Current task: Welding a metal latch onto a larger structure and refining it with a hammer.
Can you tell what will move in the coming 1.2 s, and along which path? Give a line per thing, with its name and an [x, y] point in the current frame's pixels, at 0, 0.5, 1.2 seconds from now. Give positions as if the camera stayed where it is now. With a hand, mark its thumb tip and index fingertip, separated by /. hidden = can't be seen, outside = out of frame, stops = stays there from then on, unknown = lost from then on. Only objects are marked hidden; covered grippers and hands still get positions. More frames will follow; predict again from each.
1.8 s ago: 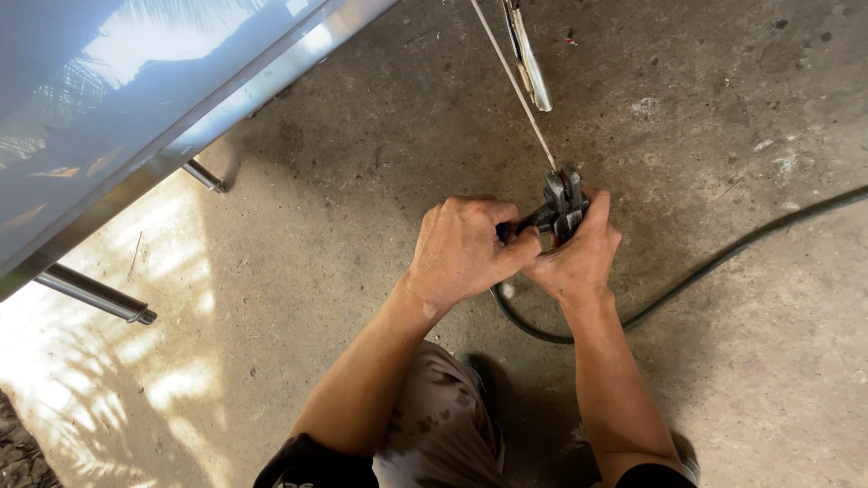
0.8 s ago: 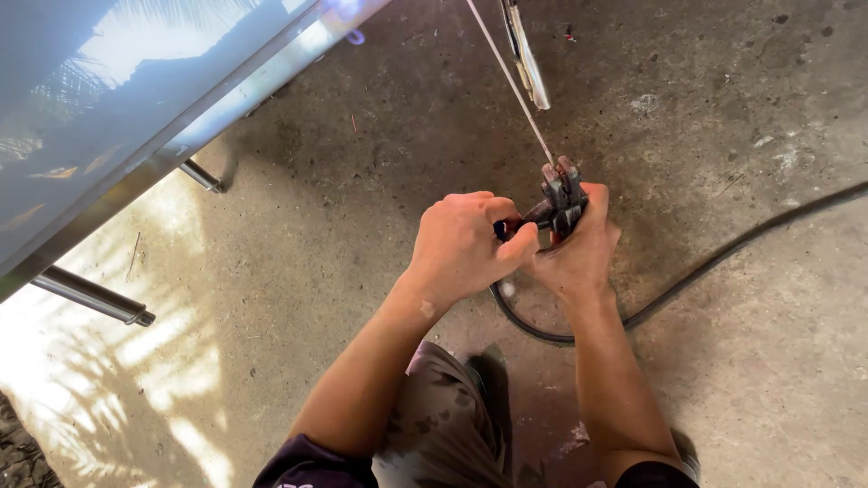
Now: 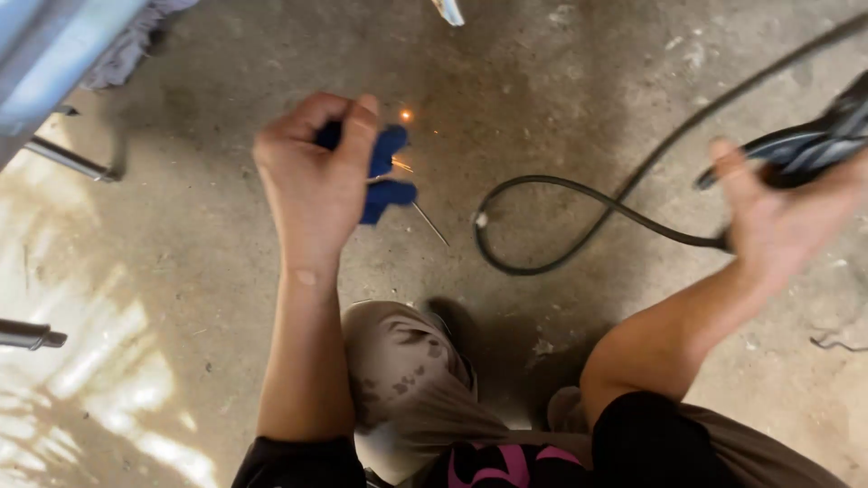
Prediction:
black welding electrode holder with rod and cable: [821, 142] [611, 52] [527, 142]
blue cloth: [381, 169] [380, 176] [346, 122]
left hand: [373, 109]/[368, 131] [339, 105]/[349, 122] [311, 73]/[321, 61]
right hand: [722, 158]/[816, 134] [602, 81]/[620, 67] [515, 158]/[549, 148]

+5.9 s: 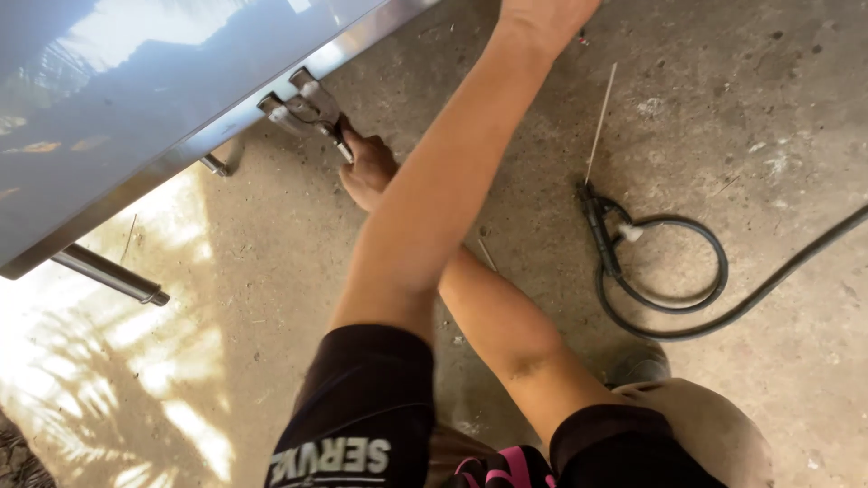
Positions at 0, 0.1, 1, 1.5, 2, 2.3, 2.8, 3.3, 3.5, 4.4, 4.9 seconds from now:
blue cloth: hidden hidden [237, 282] [219, 282] [202, 269] [216, 264] [186, 302] [138, 273] [45, 282] [40, 320] [1, 348]
metal locking clamp pliers: [323, 119] [329, 124] [287, 166] [262, 187] [268, 190] [261, 167] [253, 195] [203, 234] [174, 247] [156, 259] [175, 238]
right hand: [345, 165]/[337, 123] [335, 167]/[335, 140] [293, 190]/[290, 171] [270, 203]/[263, 199] [261, 203]/[264, 191] [276, 197]/[276, 174] [258, 215]/[244, 190] [208, 250]/[198, 239] [183, 266]/[172, 250] [157, 271]/[154, 247] [178, 260]/[168, 232]

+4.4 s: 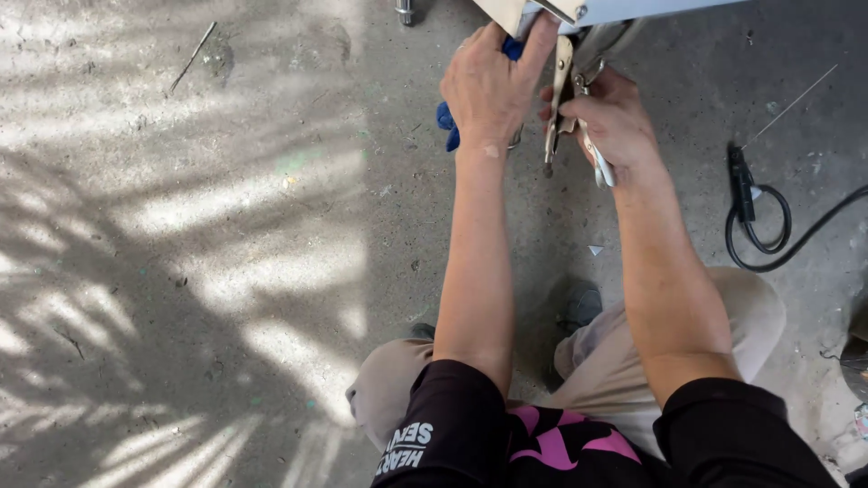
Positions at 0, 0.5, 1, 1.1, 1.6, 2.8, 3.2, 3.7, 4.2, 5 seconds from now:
blue cloth: [450, 119] [498, 140] [488, 197] [466, 260] [388, 305] [376, 293] stops
metal locking clamp pliers: [570, 88] [586, 70] [609, 146] [613, 149] [606, 132] [572, 98] [593, 156] [570, 94] stops
left hand: [556, 18]/[518, 35] [503, 71]/[489, 62] [480, 186]/[463, 176] [436, 248]/[425, 243] [388, 328]/[385, 308] [493, 68]/[497, 58] [523, 62]/[534, 19] [506, 64]/[512, 51] [610, 94]/[536, 87] [599, 65]/[559, 68]
right hand: [571, 106]/[564, 72] [572, 100]/[566, 60] [581, 100]/[587, 85] [584, 103]/[593, 90] [556, 115]/[556, 90] [561, 114]/[558, 84] [554, 71]/[552, 69] [550, 101]/[544, 77] [548, 109]/[544, 82] [558, 156]/[549, 150]

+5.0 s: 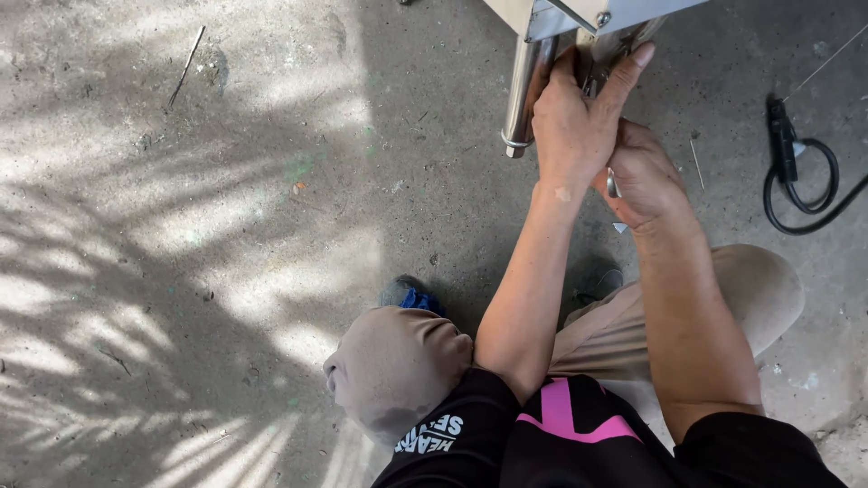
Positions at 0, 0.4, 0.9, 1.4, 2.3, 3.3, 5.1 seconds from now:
blue cloth: [418, 300] [418, 300] [418, 300] [418, 300] [418, 300] hidden outside
metal locking clamp pliers: [597, 79] [580, 65] [584, 88] [586, 99] [576, 85] [620, 67] hidden
left hand: [642, 56]/[593, 55] [623, 58]/[577, 83] [539, 6]/outside [538, 25]/outside [530, 24]/outside [427, 306]/[417, 301] outside
right hand: [593, 145]/[583, 138] [570, 115]/[563, 113] [560, 139]/[551, 120] [564, 143]/[552, 109] [545, 96]/[534, 100] [556, 94]/[544, 85] outside

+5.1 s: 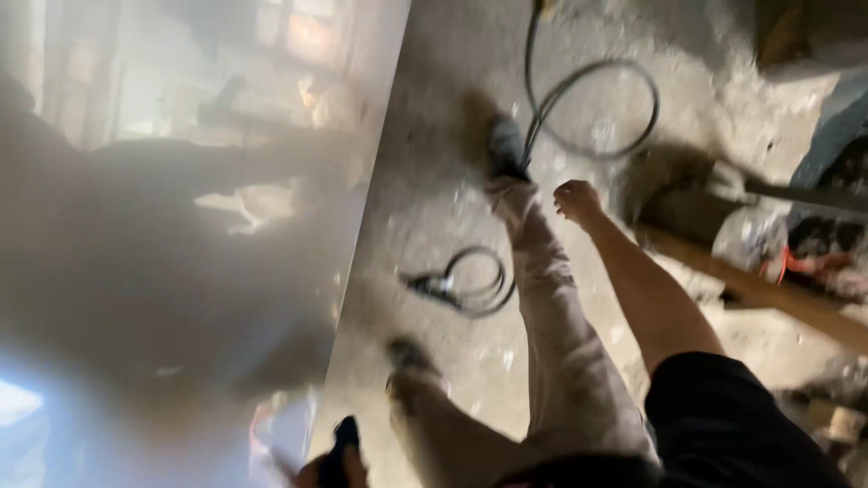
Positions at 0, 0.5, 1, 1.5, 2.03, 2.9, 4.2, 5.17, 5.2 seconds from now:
blue cloth: [339, 451] [343, 463] [349, 480] outside outside outside outside hidden hidden
yellow-handled hammer: [545, 7] outside outside [490, 225] outside outside outside outside outside
right hand: [554, 197]/[553, 200] [531, 30]/[557, 18] [547, 21]/[548, 30] [583, 201]/[599, 199] [501, 438]/[505, 423] outside outside outside outside

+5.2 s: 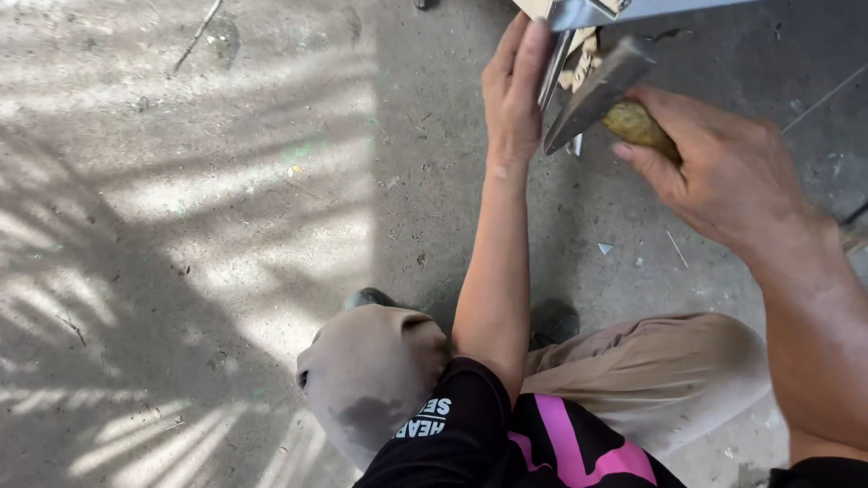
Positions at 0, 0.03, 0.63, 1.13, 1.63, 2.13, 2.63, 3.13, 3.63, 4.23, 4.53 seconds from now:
yellow-handled hammer: [635, 122] [630, 117] [580, 102] [591, 86] [580, 106] [547, 104] [524, 100] [526, 99] [522, 83] [526, 96] [527, 89]
left hand: [532, 33]/[539, 1] [526, 30]/[542, 12] [517, 27]/[552, 14] [524, 34]/[558, 22] [486, 127]/[522, 35] [562, 137]/[543, 61] [551, 101]/[534, 82] [559, 63]/[526, 73] [546, 43]/[516, 54] [516, 50]/[512, 70] [517, 60]/[515, 49]
right hand: [616, 152]/[643, 91] [613, 147]/[635, 87] [579, 138]/[584, 66] [582, 140]/[591, 76] [563, 122]/[596, 89] [536, 115]/[542, 88] [537, 112]/[550, 86] [504, 131]/[512, 100] [510, 85]/[550, 39] [500, 119]/[508, 99] [522, 111]/[520, 88]

